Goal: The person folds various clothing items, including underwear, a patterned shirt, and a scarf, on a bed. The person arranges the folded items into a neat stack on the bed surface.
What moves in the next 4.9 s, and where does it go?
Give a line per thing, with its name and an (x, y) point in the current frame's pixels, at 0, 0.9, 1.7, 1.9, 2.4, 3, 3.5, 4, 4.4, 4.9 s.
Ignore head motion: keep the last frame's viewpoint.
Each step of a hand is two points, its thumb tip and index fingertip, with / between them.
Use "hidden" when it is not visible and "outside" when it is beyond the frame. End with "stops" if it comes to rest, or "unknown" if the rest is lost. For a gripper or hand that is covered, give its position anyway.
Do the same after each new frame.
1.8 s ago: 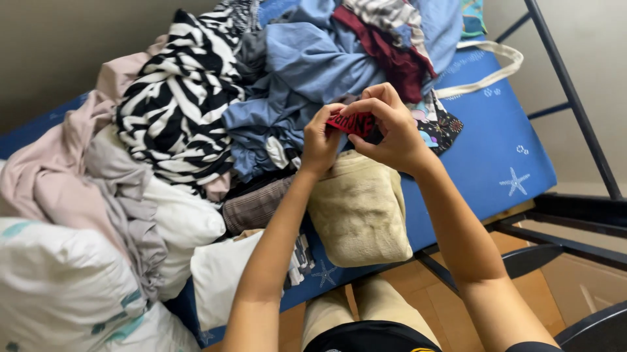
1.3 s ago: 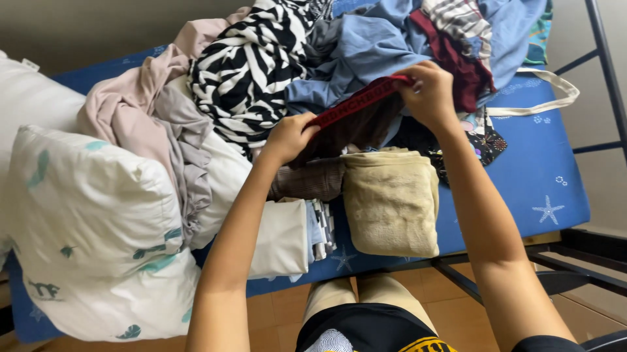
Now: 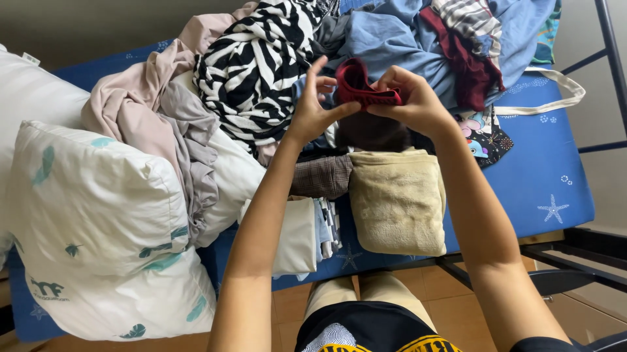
brown underwear with red waistband: (370, 110) (417, 163) (428, 206) (429, 203) (422, 194) (423, 193) (392, 179) (327, 188) (319, 189) (326, 187)
left hand: (353, 103)/(323, 60) (385, 121)/(385, 114) (389, 220)/(390, 217) (389, 214)/(391, 209) (383, 176)/(379, 182) (413, 181)/(401, 181) (376, 165)/(377, 160) (309, 189)/(295, 175) (318, 198)/(310, 184) (323, 196)/(319, 179)
right hand: (371, 109)/(380, 92) (433, 149)/(434, 134) (443, 221)/(438, 213) (446, 213)/(440, 205) (447, 188)/(442, 203) (435, 191)/(450, 190) (414, 178)/(418, 163) (351, 182)/(354, 169) (329, 195)/(325, 179) (332, 204)/(327, 181)

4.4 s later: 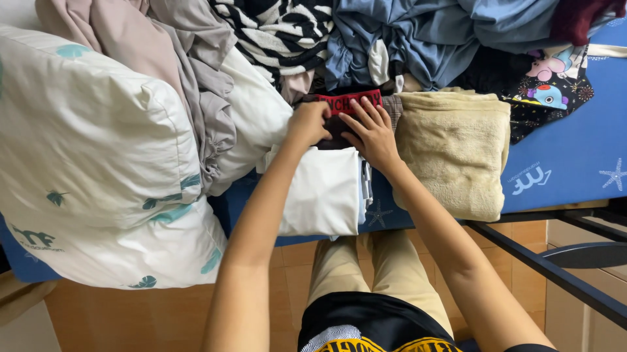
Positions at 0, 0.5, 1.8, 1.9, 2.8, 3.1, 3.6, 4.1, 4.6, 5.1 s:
brown underwear with red waistband: (343, 117) (350, 118) (346, 133) stops
black cartoon and fireworks print cloth: (547, 93) (547, 93) (537, 106) (524, 104) (431, 68) (402, 34) (406, 20) (396, 19) (386, 28) (385, 12)
left hand: (331, 136)/(323, 118) (336, 134)/(334, 113) (471, 122)/(477, 102) (474, 111)/(479, 87) outside outside (277, 29)/(266, 34) (444, 85)/(445, 62) (361, 102)/(350, 79) (348, 35)/(353, 40)
right hand: (346, 132)/(345, 111) (348, 144)/(346, 115) (529, 88)/(533, 85) (567, 60)/(573, 55) (480, 14)/outside (536, 36)/(549, 10) (520, 69)/(533, 74) (476, 79)/(459, 43) (459, 57)/(459, 48) (490, 6)/outside

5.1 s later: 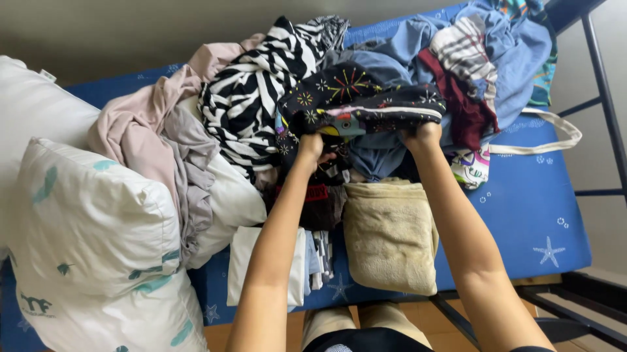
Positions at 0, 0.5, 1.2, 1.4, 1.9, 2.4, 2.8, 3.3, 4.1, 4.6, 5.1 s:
black cartoon and fireworks print cloth: (348, 110) (345, 102) outside outside (345, 127) (329, 148) (323, 128) (317, 112) (325, 112) (336, 109) (331, 138)
left hand: (318, 128)/(324, 131) (314, 124)/(308, 113) outside (228, 66)/(212, 35) (274, 205)/(265, 203) (256, 219)/(270, 212) (221, 134)/(241, 134) (243, 141)/(241, 144) (254, 183)/(249, 177) (200, 154)/(197, 147) (145, 142)/(142, 141)
right hand: (426, 104)/(416, 99) (403, 111)/(378, 108) outside outside (490, 145)/(482, 145) (464, 180)/(458, 171) (425, 82)/(421, 76) (401, 117)/(406, 113) (402, 151)/(409, 139) (481, 105)/(475, 116) (537, 61)/(527, 87)

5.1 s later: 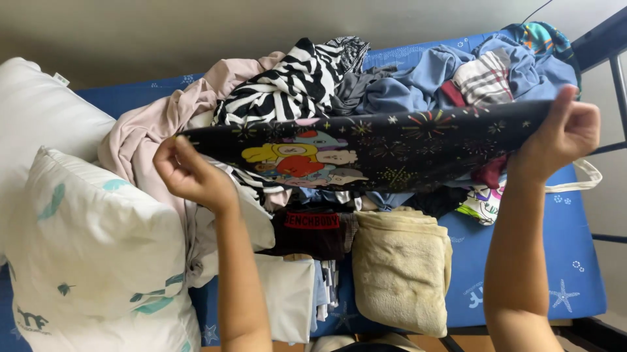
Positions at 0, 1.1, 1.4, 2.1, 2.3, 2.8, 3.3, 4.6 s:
black cartoon and fireworks print cloth: (362, 149) (367, 140) (367, 132) (371, 175) (364, 167) (353, 166) (328, 127) (399, 155)
left hand: (184, 138)/(181, 136) (202, 110)/(232, 117) (188, 153)/(200, 151) (328, 103)/(360, 110) (319, 80)/(347, 99) (316, 60)/(344, 84) (267, 67)/(296, 90) (348, 158)/(327, 147)
right hand: (567, 92)/(555, 116) (489, 48)/(463, 71) (552, 81)/(523, 88) (388, 78)/(372, 100) (370, 73)/(358, 94) (359, 75)/(377, 58) (325, 190)/(331, 159) (458, 142)/(473, 123)

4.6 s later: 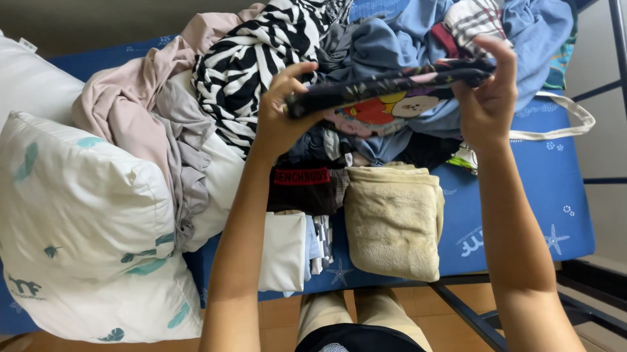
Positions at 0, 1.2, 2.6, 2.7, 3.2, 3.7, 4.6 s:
black cartoon and fireworks print cloth: (387, 98) (441, 200) (403, 209) (405, 210) (416, 193) (403, 192) (410, 212)
left hand: (333, 105)/(310, 94) (389, 234)/(368, 229) (369, 206)/(348, 206) (375, 211)/(356, 214) (371, 188)/(369, 182) (386, 190)/(391, 183) (382, 215)/(390, 205)
right hand: (451, 80)/(467, 55) (484, 242)/(492, 240) (443, 211)/(455, 218) (440, 215)/(444, 223) (448, 213)/(449, 205) (434, 228)/(427, 203) (424, 252)/(406, 242)

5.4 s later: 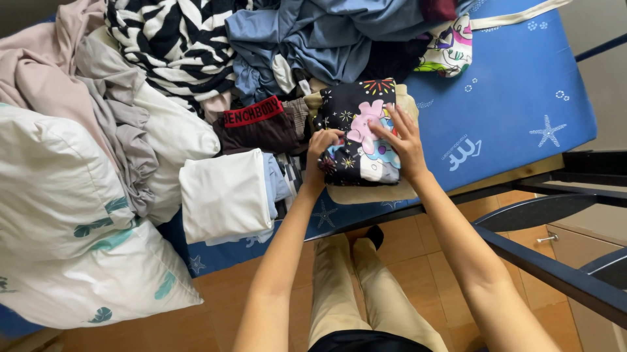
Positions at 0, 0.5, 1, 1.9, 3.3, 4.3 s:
black cartoon and fireworks print cloth: (360, 133) (368, 130) (365, 133) (266, 126) (259, 139) (254, 146)
left hand: (338, 146)/(334, 143) (333, 142)/(331, 151) (332, 132)/(332, 142) (238, 114)/(226, 108) (259, 145)/(256, 131) (391, 56)/(387, 53)
right hand: (389, 137)/(377, 119) (396, 147)/(397, 140) (392, 119)/(400, 133) (292, 113)/(302, 96) (278, 147)/(274, 118) (414, 55)/(415, 48)

